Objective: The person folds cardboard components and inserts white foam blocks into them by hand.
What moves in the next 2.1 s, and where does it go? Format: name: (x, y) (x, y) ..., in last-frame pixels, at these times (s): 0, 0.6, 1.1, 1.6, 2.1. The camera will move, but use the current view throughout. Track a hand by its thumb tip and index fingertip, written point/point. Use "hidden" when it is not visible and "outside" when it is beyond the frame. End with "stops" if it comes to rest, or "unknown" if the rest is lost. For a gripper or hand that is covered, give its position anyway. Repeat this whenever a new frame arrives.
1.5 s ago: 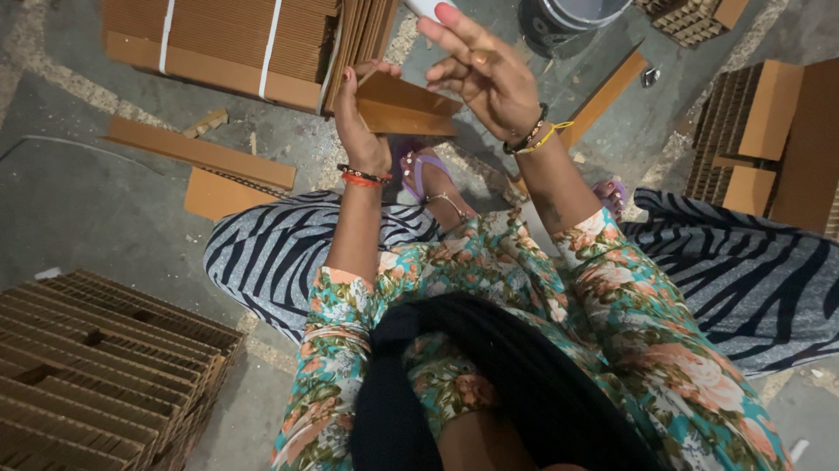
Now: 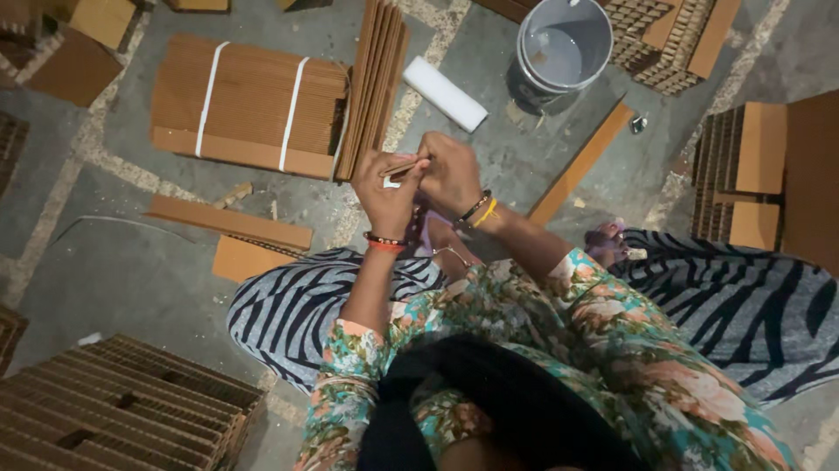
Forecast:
folded brown cardboard piece: (401, 170) (403, 166) (410, 157) (394, 161) (388, 145)
left hand: (426, 164)/(411, 161) (422, 183)/(405, 143) (423, 167)/(400, 142) (416, 167)/(410, 159) (414, 173)/(394, 131)
right hand: (407, 165)/(427, 158) (416, 182)/(414, 144) (420, 175)/(409, 141) (424, 171)/(421, 160) (420, 183)/(416, 134)

